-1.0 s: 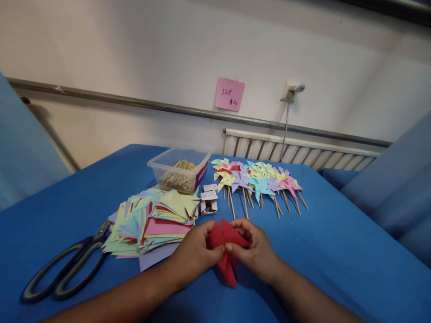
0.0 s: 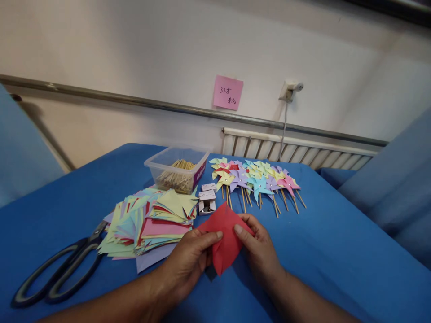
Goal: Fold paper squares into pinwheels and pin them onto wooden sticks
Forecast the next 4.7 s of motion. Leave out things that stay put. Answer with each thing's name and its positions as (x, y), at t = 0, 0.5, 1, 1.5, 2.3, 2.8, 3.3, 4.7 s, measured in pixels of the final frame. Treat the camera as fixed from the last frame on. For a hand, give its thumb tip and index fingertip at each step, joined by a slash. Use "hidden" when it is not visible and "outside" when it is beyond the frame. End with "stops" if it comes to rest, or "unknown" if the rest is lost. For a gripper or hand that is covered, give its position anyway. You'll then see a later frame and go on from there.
red paper square: (224, 237) (217, 227) (218, 228) (219, 231) (220, 232) (225, 247) (243, 214) (244, 205)
left hand: (225, 232)/(230, 236) (215, 225)/(220, 218) (222, 231)/(223, 234) (227, 234)/(225, 239) (227, 236)/(226, 240) (229, 248)/(233, 236) unknown
right hand: (237, 227)/(234, 222) (235, 253)/(219, 240) (228, 242)/(231, 247) (230, 241)/(233, 249) (230, 240)/(232, 248) (232, 235)/(229, 230) (243, 212)/(245, 202) (255, 222)/(249, 210)

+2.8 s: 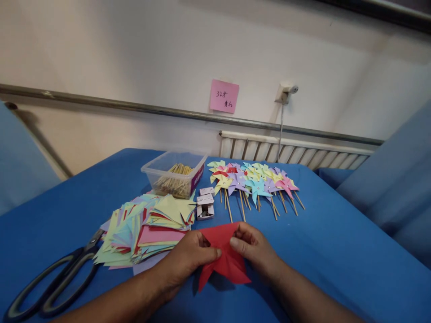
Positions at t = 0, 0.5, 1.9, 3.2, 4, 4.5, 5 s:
red paper square: (224, 253) (241, 219) (242, 209) (248, 217) (248, 219) (248, 219) (247, 215)
right hand: (230, 241)/(227, 236) (241, 216)/(243, 206) (254, 226)/(247, 214) (257, 219)/(257, 225) (257, 220)/(259, 227) (257, 220)/(258, 227) (261, 215)/(259, 226)

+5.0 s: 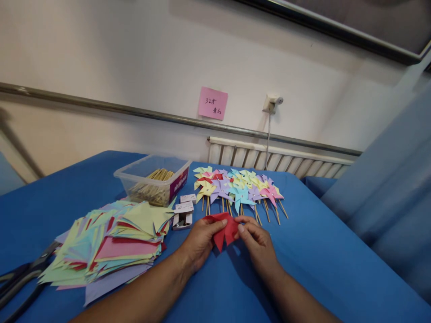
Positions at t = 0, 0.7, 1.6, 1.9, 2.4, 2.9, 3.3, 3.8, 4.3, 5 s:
right hand: (239, 228)/(236, 240) (237, 233)/(236, 234) (238, 231)/(237, 236) (238, 231)/(238, 236) (233, 239)/(226, 239) (224, 259)/(214, 235) (222, 262)/(215, 231) (229, 254)/(217, 234) (230, 251)/(217, 236) (230, 248)/(219, 236)

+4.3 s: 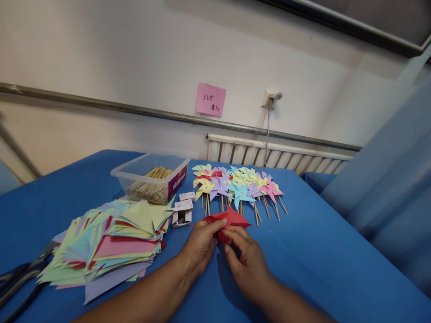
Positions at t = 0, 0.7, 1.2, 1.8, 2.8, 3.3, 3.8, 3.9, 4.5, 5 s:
red paper square: (230, 222) (229, 223) (229, 223) (232, 237) (233, 235) (220, 222) (218, 220) (219, 221) (224, 222) (223, 222)
left hand: (229, 221)/(230, 222) (230, 221)/(231, 224) (230, 220)/(231, 224) (237, 227)/(240, 227) (236, 231)/(233, 225) (219, 218)/(216, 215) (220, 218)/(216, 215) (221, 219)/(218, 215) (227, 223)/(224, 216) (227, 222)/(222, 216)
right hand: (229, 249)/(216, 234) (229, 245)/(218, 234) (229, 245)/(220, 236) (238, 224)/(241, 215) (236, 226)/(240, 217) (235, 229)/(239, 211) (226, 239)/(221, 226) (227, 238)/(222, 228) (233, 228)/(233, 234) (228, 236)/(224, 237)

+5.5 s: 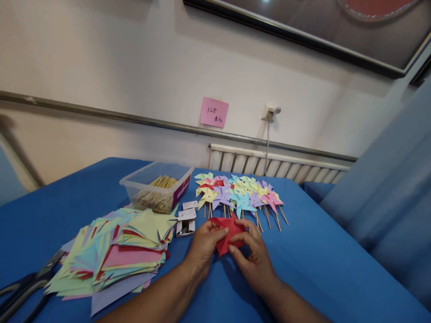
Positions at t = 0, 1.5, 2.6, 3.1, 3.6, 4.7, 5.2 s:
red paper square: (228, 231) (232, 235) (232, 236) (232, 236) (239, 249) (233, 240) (229, 233)
left hand: (230, 229)/(227, 225) (239, 236)/(232, 232) (238, 239)/(234, 234) (238, 239)/(232, 235) (239, 249)/(237, 240) (238, 237)/(237, 230) (230, 231)/(230, 225)
right hand: (236, 247)/(232, 245) (238, 241)/(240, 250) (239, 243)/(242, 251) (239, 241)/(242, 243) (238, 244)/(240, 227) (240, 236)/(243, 227) (234, 250)/(231, 245)

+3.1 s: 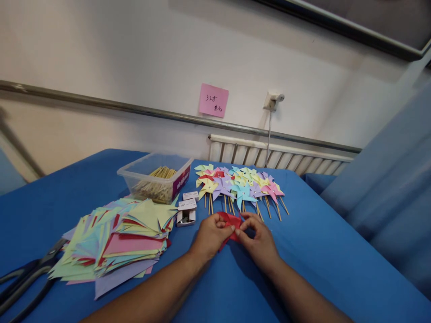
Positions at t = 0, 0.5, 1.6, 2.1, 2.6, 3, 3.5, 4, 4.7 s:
red paper square: (231, 225) (238, 238) (232, 229) (228, 222) (231, 223) (232, 223) (232, 225) (233, 225) (233, 228)
left hand: (237, 228)/(231, 225) (238, 238)/(236, 229) (237, 226)/(236, 220) (229, 220)/(229, 214) (236, 225)/(232, 220) (237, 225)/(229, 221) (238, 227)/(230, 222) (238, 228)/(230, 221) (234, 228)/(234, 220)
right hand: (238, 230)/(241, 232) (237, 233)/(240, 217) (239, 225)/(242, 217) (233, 238)/(230, 234) (237, 230)/(238, 236) (237, 229)/(240, 237) (237, 231)/(241, 240) (237, 231)/(241, 239) (255, 211)/(246, 216)

